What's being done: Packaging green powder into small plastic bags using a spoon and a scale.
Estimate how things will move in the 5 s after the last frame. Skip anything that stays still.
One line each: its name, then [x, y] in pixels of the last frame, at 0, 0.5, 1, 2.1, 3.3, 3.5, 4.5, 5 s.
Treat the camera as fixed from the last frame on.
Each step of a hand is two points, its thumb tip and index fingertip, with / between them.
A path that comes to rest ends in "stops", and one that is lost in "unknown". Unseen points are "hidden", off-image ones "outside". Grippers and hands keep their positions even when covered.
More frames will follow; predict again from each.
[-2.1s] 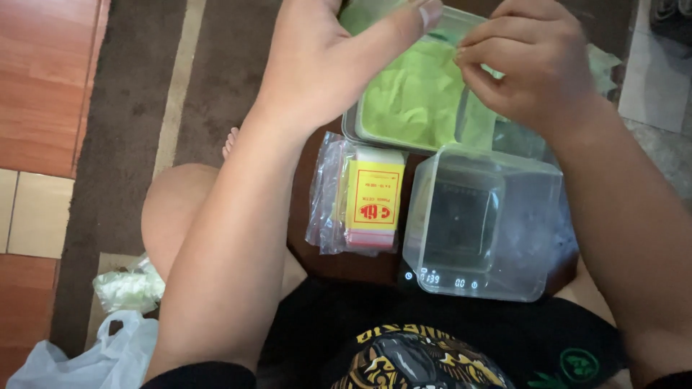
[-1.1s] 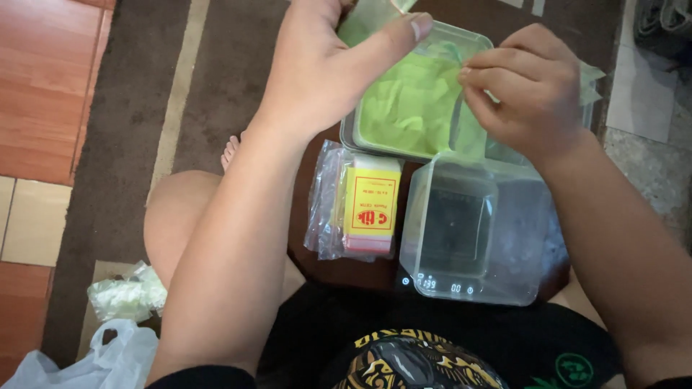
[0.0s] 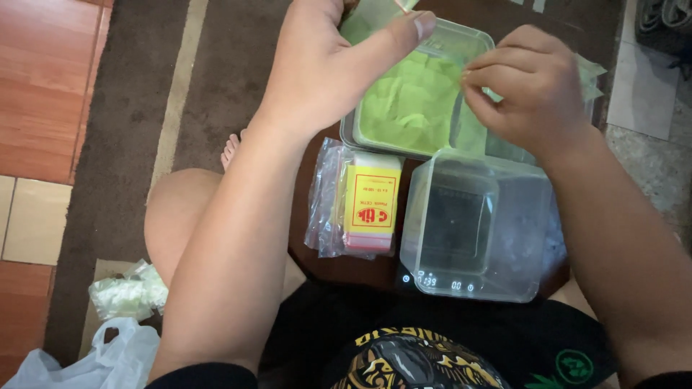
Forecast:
small clear zip bag with green powder: [375, 15] [371, 23] [371, 27] [373, 20] [384, 17] [399, 25] [418, 62] [431, 74]
dark green plastic spoon: [443, 61] [440, 60] [432, 59] hidden [463, 79] [468, 83] [515, 49] [478, 79]
left hand: [415, 28]/[399, 12] [411, 28]/[398, 13] [414, 34]/[401, 19] [407, 32]/[397, 7] [417, 33]/[402, 16] [429, 56]/[407, 5] [437, 94]/[417, 28] [453, 108]/[432, 51]
right hand: [471, 77]/[468, 79] [457, 70]/[455, 71] [447, 70]/[445, 70] [412, 62]/[414, 52] [481, 77]/[485, 75] [485, 74]/[488, 76] [563, 31]/[575, 40] [482, 89]/[493, 87]

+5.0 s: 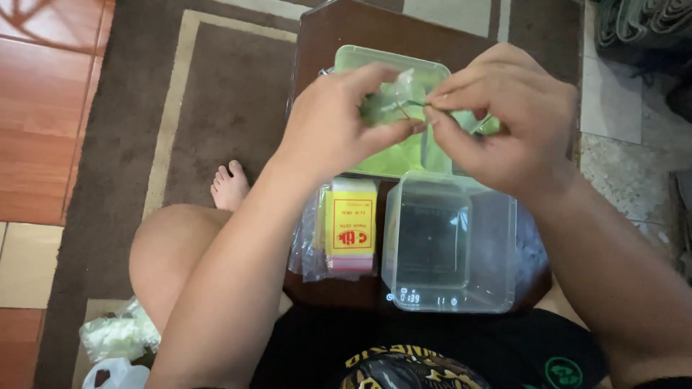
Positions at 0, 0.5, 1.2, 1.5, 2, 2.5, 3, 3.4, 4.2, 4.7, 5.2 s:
small clear zip bag with green powder: [389, 99] [345, 46] [381, 89] [378, 88] [383, 93] [355, 58] [434, 140] [490, 219] [489, 221] [487, 213] [480, 220]
dark green plastic spoon: [422, 105] [445, 96] [427, 100] [449, 84] [433, 73] [424, 118] [449, 105] stops
left hand: [413, 128]/[388, 79] [372, 70]/[362, 20] [395, 115]/[377, 60] [391, 112]/[374, 61] [392, 123]/[375, 71] [376, 81]/[356, 36] [445, 172]/[435, 121] [491, 284]/[472, 187] [467, 225]/[456, 218] [461, 227]/[453, 222] [446, 225]/[450, 220]
right hand: [434, 110]/[442, 108] [471, 87]/[477, 86] [441, 91]/[444, 93] [482, 69]/[493, 74] [463, 63]/[469, 62] [441, 113]/[441, 105] [415, 221]/[438, 165] [441, 248]/[443, 208] [448, 253]/[450, 213] [463, 239]/[461, 219] [464, 231]/[462, 219]

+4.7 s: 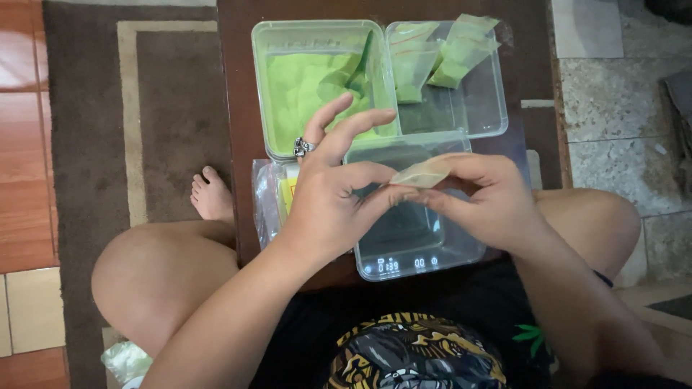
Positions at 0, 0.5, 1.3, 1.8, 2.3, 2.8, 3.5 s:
small clear zip bag with green powder: [419, 176] [418, 184] [389, 166] stops
left hand: [409, 194]/[397, 191] [398, 194]/[400, 188] [368, 168]/[357, 118] [92, 93]/[121, 108] [131, 80]/[147, 73] [126, 78]/[149, 80] [348, 174]/[351, 149]
right hand: [424, 204]/[417, 184] [424, 195]/[419, 183] [468, 139]/[488, 99] unknown

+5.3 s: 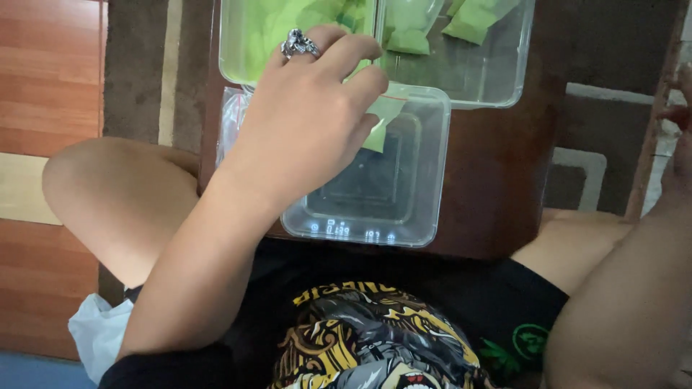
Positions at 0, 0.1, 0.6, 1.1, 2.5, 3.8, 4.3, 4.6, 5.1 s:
small clear zip bag with green powder: [381, 119] [382, 120] [386, 126] [385, 128] [458, 144] [470, 180] [475, 204] [480, 197] [165, 14]
left hand: [367, 115]/[372, 85] [365, 113]/[373, 84] [363, 132]/[386, 93] [367, 119]/[373, 101] [458, 151]/[436, 139] [483, 251]/[527, 110] [501, 236]/[523, 195] [484, 229]/[516, 172] [246, 46]/outside

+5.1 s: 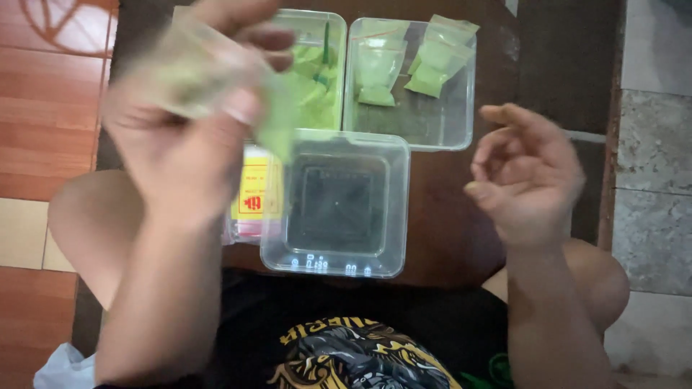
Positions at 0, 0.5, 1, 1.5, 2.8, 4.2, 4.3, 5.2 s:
small clear zip bag with green powder: [222, 86] [127, 33] [87, 5] outside [99, 1] [76, 4] [79, 5] [84, 4]
dark green plastic spoon: [324, 56] [324, 56] [324, 56] [303, 67] [268, 93] [320, 44] [339, 53] [356, 65]
left hand: [262, 103]/[243, 71] [130, 22]/[149, 20] [100, 22]/outside [74, 2]/outside [102, 4]/outside outside outside outside/[128, 6]
right hand: [471, 185]/[518, 111] [598, 120]/[638, 94] [280, 51]/[259, 11] [269, 67]/[259, 57] [236, 76]/[228, 61] [304, 34]/[304, 25] [325, 36]/[323, 30] [343, 55]/[352, 50]

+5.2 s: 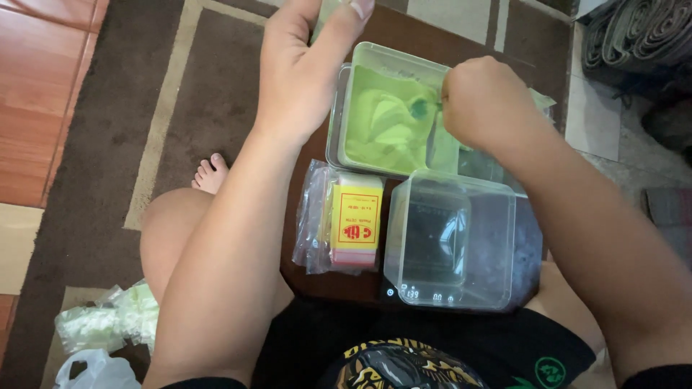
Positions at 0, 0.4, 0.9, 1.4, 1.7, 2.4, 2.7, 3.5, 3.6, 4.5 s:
small clear zip bag with green powder: [330, 15] [332, 15] [328, 17] [322, 17] [317, 17] [347, 28] [350, 29] [391, 83] [394, 86] [403, 69]
dark green plastic spoon: [430, 107] [376, 112] [396, 102] [424, 105] [402, 112] [413, 117] [415, 116] [461, 76] [462, 74] [446, 45]
left hand: [353, 10]/[365, 30] [355, 16]/[363, 26] [353, 11]/[360, 37] [350, 9]/[360, 31] [342, 13]/[357, 9] [379, 40]/[367, 28] [376, 45]/[362, 18] [394, 110]/[397, 59] [397, 114]/[401, 63] [422, 95]/[417, 44]
right hand: [457, 106]/[456, 100] [408, 102]/[401, 102] [426, 96]/[421, 91] [457, 95]/[450, 93] [438, 106]/[429, 106] [434, 106]/[427, 110] [436, 106]/[428, 108] [491, 68]/[481, 69] [490, 64]/[483, 61] [505, 56]/[479, 38]

